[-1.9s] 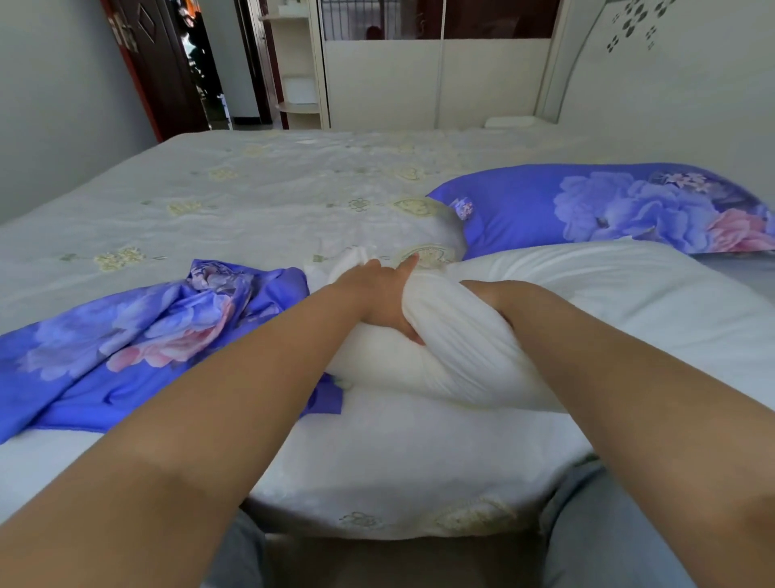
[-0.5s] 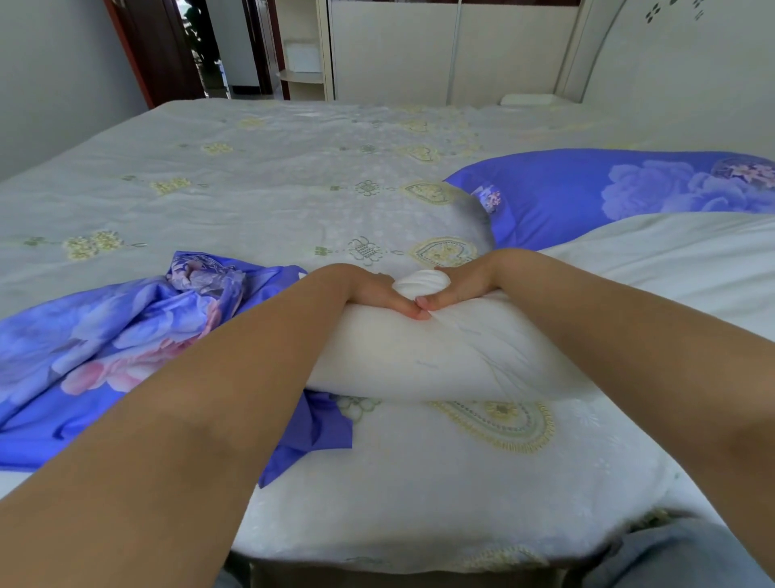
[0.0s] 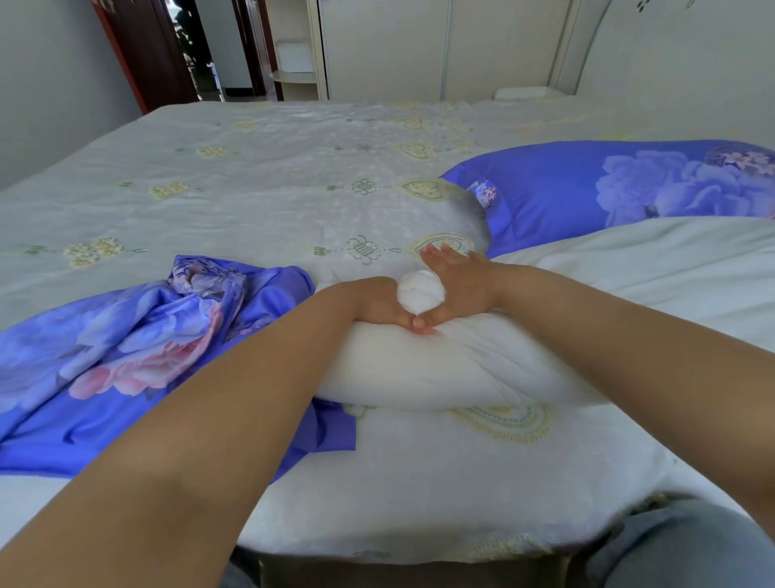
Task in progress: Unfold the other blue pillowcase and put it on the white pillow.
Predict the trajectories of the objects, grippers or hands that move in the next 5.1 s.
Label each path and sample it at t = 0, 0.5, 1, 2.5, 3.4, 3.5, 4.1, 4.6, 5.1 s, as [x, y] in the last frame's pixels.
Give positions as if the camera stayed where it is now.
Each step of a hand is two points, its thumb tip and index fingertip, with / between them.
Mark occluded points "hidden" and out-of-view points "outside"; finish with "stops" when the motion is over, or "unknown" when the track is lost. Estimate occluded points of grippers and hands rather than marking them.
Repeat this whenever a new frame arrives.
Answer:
white pillow: [593, 315] [631, 343] [627, 374] [475, 422] [431, 412] [429, 410] [454, 416] [471, 418] [471, 407]
blue floral pillowcase: [145, 358] [145, 358] [145, 358] [44, 392] [19, 360] [5, 355] [175, 275] [26, 363] [141, 284]
left hand: [442, 333]/[417, 308] [439, 364]/[401, 286] [404, 369]/[393, 278] [121, 304]/[132, 310] outside outside/[23, 274] [95, 244]/[95, 254] [75, 250]/[96, 232] [92, 267]/[96, 237]
right hand: [413, 325]/[423, 249] [416, 358]/[400, 260] [376, 354]/[385, 308] [218, 327]/[219, 252] [155, 426]/[137, 380] [155, 421]/[141, 378] [161, 411]/[104, 345] [170, 381]/[174, 280] [206, 336]/[233, 268]

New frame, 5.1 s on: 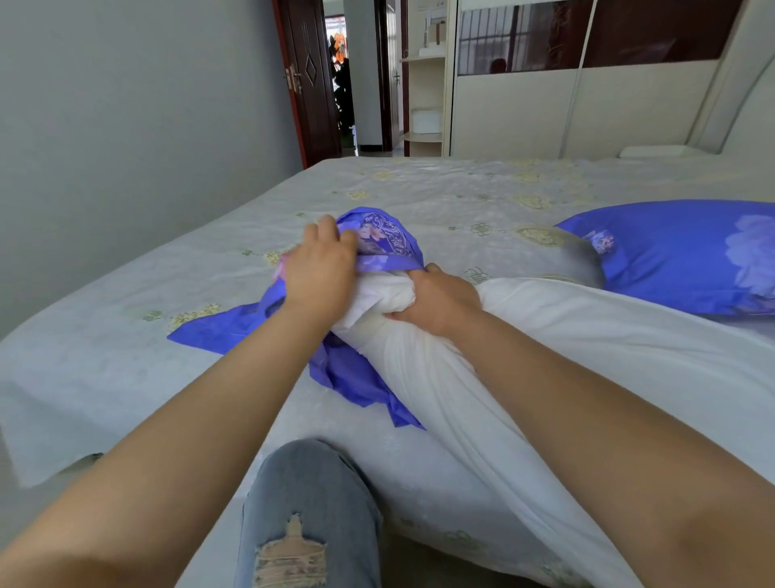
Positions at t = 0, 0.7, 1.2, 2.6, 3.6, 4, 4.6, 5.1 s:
white pillow: [575, 400] [547, 434] [571, 445] [582, 466] [592, 468] [594, 476] [583, 471] [540, 457]
blue floral pillowcase: [345, 273] [382, 287] [390, 294] [371, 303] [378, 303] [441, 277] [437, 280] [397, 272]
left hand: [337, 255]/[340, 239] [399, 269]/[403, 279] [425, 259]/[409, 222] [411, 216]/[412, 212] [417, 234]/[413, 233] [468, 222]/[469, 230] [470, 234]/[487, 245] [456, 277]/[474, 276]
right hand: [384, 310]/[401, 270] [419, 294]/[444, 274] [407, 305]/[428, 259] [388, 354]/[367, 308] [407, 335]/[420, 270] [386, 372]/[365, 344] [387, 337]/[387, 320] [440, 329]/[457, 289]

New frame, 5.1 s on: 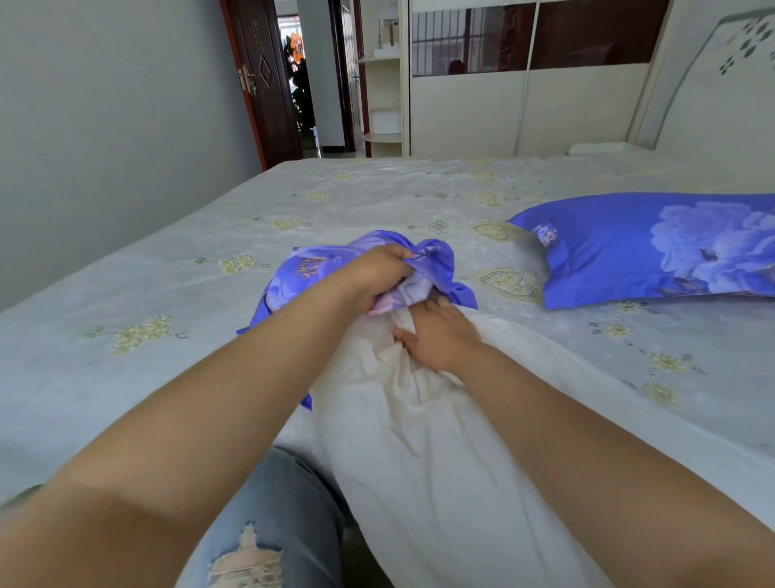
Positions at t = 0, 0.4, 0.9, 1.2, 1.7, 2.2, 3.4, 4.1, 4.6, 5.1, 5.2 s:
white pillow: [490, 443] [477, 439] [463, 448] [495, 418] [602, 355] [625, 360] [621, 358] [636, 378] [642, 382] [638, 374] [641, 373]
blue floral pillowcase: [345, 273] [334, 285] [353, 280] [362, 259] [383, 290] [382, 317] [392, 329] [399, 352] [407, 361] [413, 336] [411, 332]
left hand: [404, 275]/[419, 273] [429, 310]/[431, 307] [291, 320]/[273, 312] [315, 293]/[312, 291] [398, 307]/[373, 289] [480, 307]/[475, 312] [289, 260]/[292, 273] [437, 317]/[425, 300] [421, 333]/[412, 340] [385, 211]/[400, 212] [392, 203]/[397, 211]
right hand: [391, 327]/[408, 286] [424, 304]/[419, 266] [427, 308]/[457, 300] [443, 258]/[455, 234] [413, 314]/[427, 299] [445, 327]/[441, 296] [507, 318]/[497, 329] [474, 301]/[478, 322] [468, 333]/[472, 310] [445, 398]/[437, 388] [447, 403]/[443, 405]

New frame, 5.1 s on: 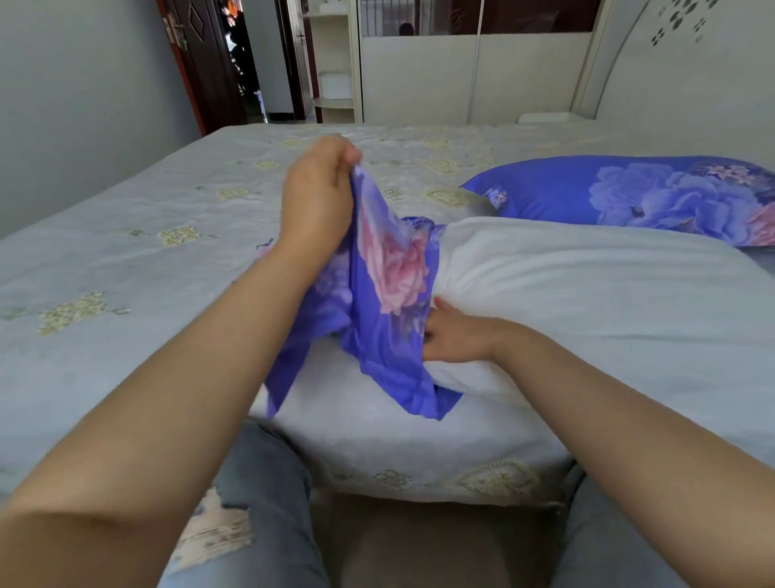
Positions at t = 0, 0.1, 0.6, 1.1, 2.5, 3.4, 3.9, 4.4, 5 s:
white pillow: [575, 315] [578, 314] [576, 316] [584, 322] [566, 324] [552, 324] stops
blue floral pillowcase: [369, 291] [368, 289] [354, 307] [364, 300] [365, 309] [350, 308] [347, 313] [345, 308] [348, 302]
left hand: [334, 161]/[350, 163] [342, 155]/[348, 165] [377, 309]/[361, 311] [394, 277]/[415, 260] [360, 323]/[348, 322] [391, 314]/[377, 306] [364, 292]/[358, 303] [366, 308]/[363, 309] [373, 279]/[374, 287]
right hand: [403, 352]/[396, 344] [406, 357]/[402, 360] [396, 339]/[386, 342] [399, 354]/[381, 324] [445, 321]/[427, 319] [386, 328]/[379, 320] [369, 345]/[361, 338] [363, 348]/[355, 336] [351, 361]/[381, 352]

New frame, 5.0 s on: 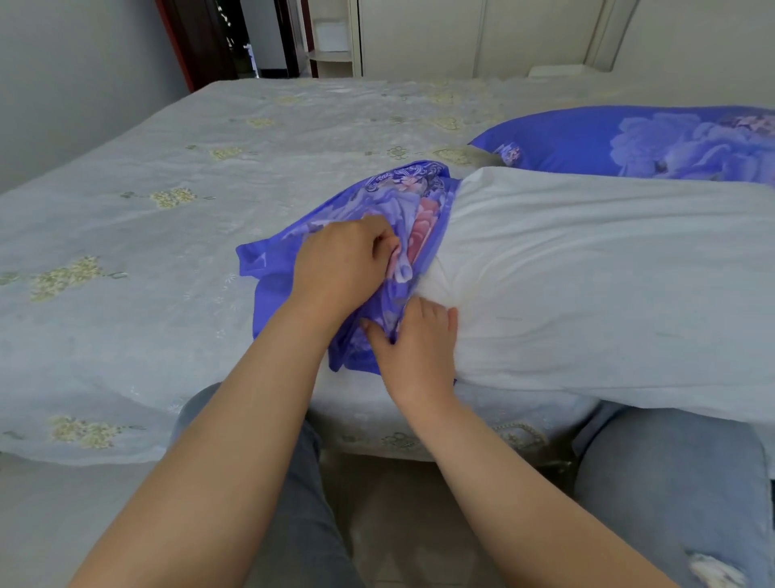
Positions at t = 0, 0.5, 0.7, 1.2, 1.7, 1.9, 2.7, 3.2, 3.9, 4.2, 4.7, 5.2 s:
white pillow: [569, 281] [563, 281] [564, 281] [552, 285] [541, 278] [537, 276] [534, 278] [533, 284] [535, 282] [539, 281] [538, 282] [560, 281]
blue floral pillowcase: [357, 261] [357, 268] [358, 271] [352, 275] [351, 275] [353, 275] [351, 271] [358, 266] [361, 264] [359, 269] [354, 272] [363, 265]
left hand: [384, 235]/[385, 245] [360, 276]/[349, 270] [306, 277]/[286, 309] [270, 294]/[297, 265] [289, 264]/[294, 274] [279, 216]/[287, 230] [292, 295]/[300, 292] [321, 316]/[325, 310] [338, 312]/[342, 293] [334, 323]/[334, 308] [273, 298]/[273, 315] [316, 285]/[315, 298]
right hand: [361, 322]/[392, 313] [406, 295]/[417, 284] [431, 298]/[434, 249] [335, 268]/[351, 259] [339, 248]/[357, 251] [331, 269]/[358, 248] [357, 257]/[363, 254] [351, 270]/[369, 266] [359, 275]/[366, 269] [351, 278]/[375, 273] [346, 284]/[357, 281] [423, 315]/[437, 299]

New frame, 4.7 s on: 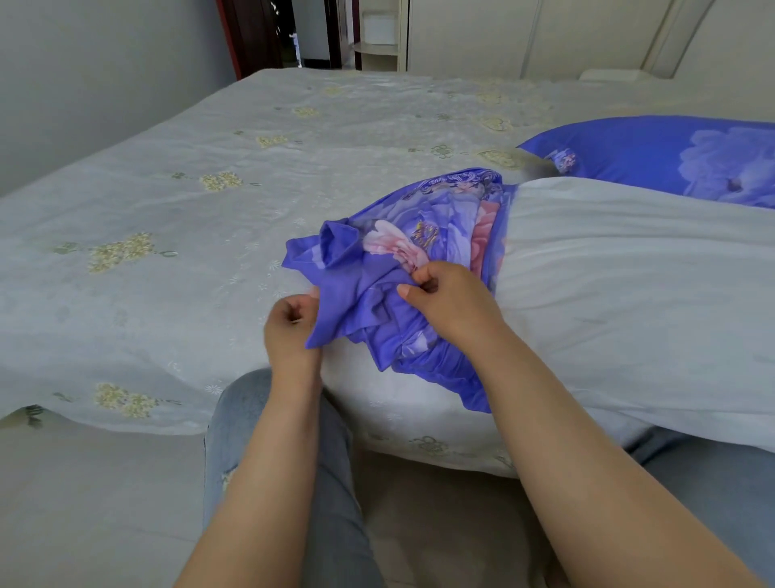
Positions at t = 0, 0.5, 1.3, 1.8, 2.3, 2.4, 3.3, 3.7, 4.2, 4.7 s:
white pillow: [605, 301] [639, 304] [673, 305] [689, 293] [705, 303] [694, 315] [709, 336] [699, 341] [686, 334] [640, 315]
blue floral pillowcase: [406, 273] [418, 266] [430, 258] [429, 254] [447, 262] [431, 271] [451, 277] [447, 283] [428, 282] [425, 285]
left hand: [322, 292]/[322, 309] [365, 282]/[365, 295] [373, 234]/[380, 243] [335, 275]/[334, 274] [326, 284]/[329, 299] [326, 286]/[331, 296] [317, 252]/[286, 219] [458, 200]/[449, 210] [489, 270]/[481, 283] [404, 298]/[395, 310]
right hand: [398, 284]/[407, 282] [478, 324]/[495, 308] [458, 354]/[471, 353] [554, 233]/[542, 255] [626, 232]/[661, 216] [568, 183]/[637, 160] [608, 212]/[628, 208] [542, 232]/[567, 243] [491, 228]/[509, 201] [387, 235]/[414, 239]

